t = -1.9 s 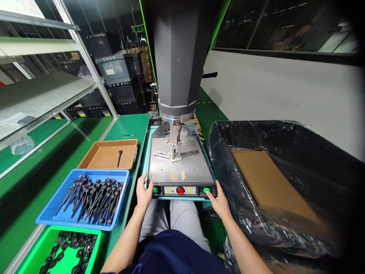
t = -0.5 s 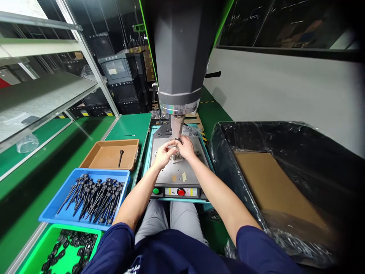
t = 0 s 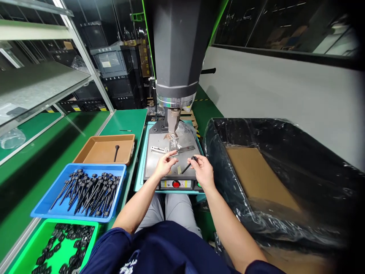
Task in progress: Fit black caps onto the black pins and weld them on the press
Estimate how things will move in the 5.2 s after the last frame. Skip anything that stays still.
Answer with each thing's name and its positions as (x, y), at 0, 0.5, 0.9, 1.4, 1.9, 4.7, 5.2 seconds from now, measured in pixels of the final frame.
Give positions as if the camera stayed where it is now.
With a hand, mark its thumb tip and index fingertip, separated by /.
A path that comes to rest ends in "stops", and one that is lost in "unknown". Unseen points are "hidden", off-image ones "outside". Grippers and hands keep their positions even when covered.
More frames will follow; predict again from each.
black pin with cap: (190, 164) (176, 176) (164, 179) (152, 185) hidden hidden hidden
black cap: hidden hidden hidden hidden hidden (102, 221) (160, 199)
left hand: (178, 160)/(177, 153) (175, 183)/(176, 186) (163, 186)/(167, 181) (146, 206)/(150, 201) (68, 210)/(70, 205) (107, 223)/(105, 217) (163, 205)/(163, 196)
right hand: (191, 160)/(193, 157) (169, 180)/(173, 172) (162, 185)/(157, 182) (145, 195)/(146, 189) (154, 203)/(154, 198) unknown

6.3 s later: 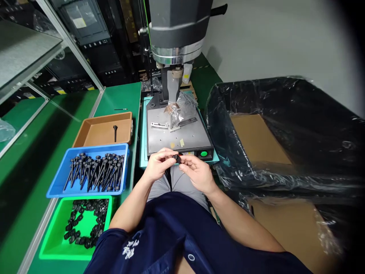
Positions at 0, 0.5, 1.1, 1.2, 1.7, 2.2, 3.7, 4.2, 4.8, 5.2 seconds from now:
black pin: (179, 160) (184, 161) (184, 143) (180, 137) (175, 122) (173, 120) (171, 116) stops
left hand: (176, 161)/(178, 154) (181, 157)/(184, 151) (169, 125)/(168, 123) (170, 118)/(167, 116) (173, 113)/(165, 106) (176, 110)/(166, 101) (177, 116)/(174, 106) (177, 120)/(170, 104) (170, 128)/(163, 117) (149, 157)/(142, 152)
right hand: (180, 166)/(179, 160) (183, 161)/(182, 154) (182, 135)/(181, 135) (178, 129)/(179, 129) (175, 116)/(174, 111) (173, 110)/(173, 105) (196, 113)/(196, 112) (197, 124)/(197, 122) (203, 129)/(204, 128) (212, 144)/(216, 140)

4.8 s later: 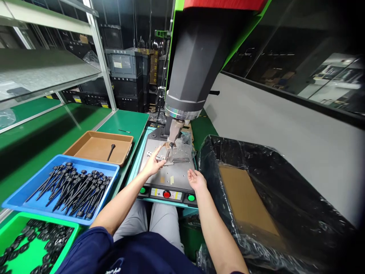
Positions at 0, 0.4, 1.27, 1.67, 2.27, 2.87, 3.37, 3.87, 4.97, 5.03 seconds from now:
left hand: (165, 162)/(161, 150) (136, 185)/(131, 178) (140, 190)/(135, 180) unknown
right hand: (194, 171)/(195, 170) (201, 189)/(205, 186) (170, 157)/(172, 146) (171, 156)/(172, 146) (191, 198)/(199, 190) stops

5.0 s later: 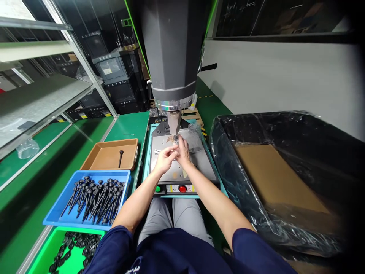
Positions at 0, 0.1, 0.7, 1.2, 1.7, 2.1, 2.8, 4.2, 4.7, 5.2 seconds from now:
black pin: (176, 142) (175, 141) (181, 161) (174, 177) (166, 183) (159, 186) hidden hidden hidden hidden
clear plastic film: (189, 139) (189, 139) (182, 143) (179, 148) stops
left hand: (178, 152)/(178, 147) (178, 151)/(177, 146) (168, 148)/(166, 143) (175, 185)/(173, 175) (173, 194)/(175, 193) (165, 199)/(167, 199) (78, 207)/(80, 205) (89, 273)/(88, 266) (78, 265)/(83, 257) (131, 205)/(132, 202)
right hand: (173, 146)/(177, 136) (173, 142)/(176, 134) (179, 155)/(180, 150) (174, 176)/(176, 167) (166, 184)/(166, 181) (156, 186)/(160, 183) (158, 197)/(162, 192) unknown

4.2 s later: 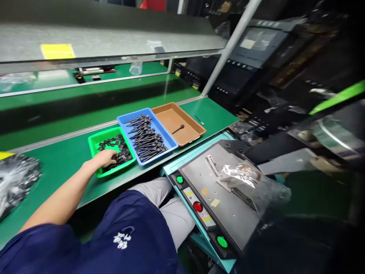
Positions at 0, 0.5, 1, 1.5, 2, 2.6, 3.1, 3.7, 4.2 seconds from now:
black pin: hidden hidden outside (196, 207) (187, 200) (196, 209) (210, 206) (240, 180) (250, 175)
black cap: hidden hidden (169, 166) (199, 193) (192, 188) (207, 198) hidden hidden hidden
clear plastic film: (254, 185) (254, 185) (254, 185) (254, 185) (254, 185) (254, 185) (254, 185) (259, 179) (268, 182)
left hand: (115, 163)/(116, 159) (117, 154)/(120, 153) (168, 166)/(169, 164) (198, 192)/(196, 185) (191, 190)/(192, 184) (200, 198)/(208, 194) (216, 196)/(226, 188) (249, 168)/(247, 148) (255, 173)/(257, 159)

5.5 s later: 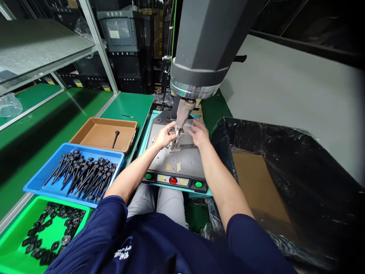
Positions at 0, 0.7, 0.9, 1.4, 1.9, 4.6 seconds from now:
left hand: (179, 136)/(176, 123) (180, 138)/(181, 130) (180, 138)/(179, 128) (182, 137)/(177, 124) (181, 138)/(175, 121) unknown
right hand: (192, 126)/(193, 121) (191, 144)/(192, 136) (195, 137)/(191, 135) (195, 132)/(191, 131) (193, 132)/(189, 133) unknown

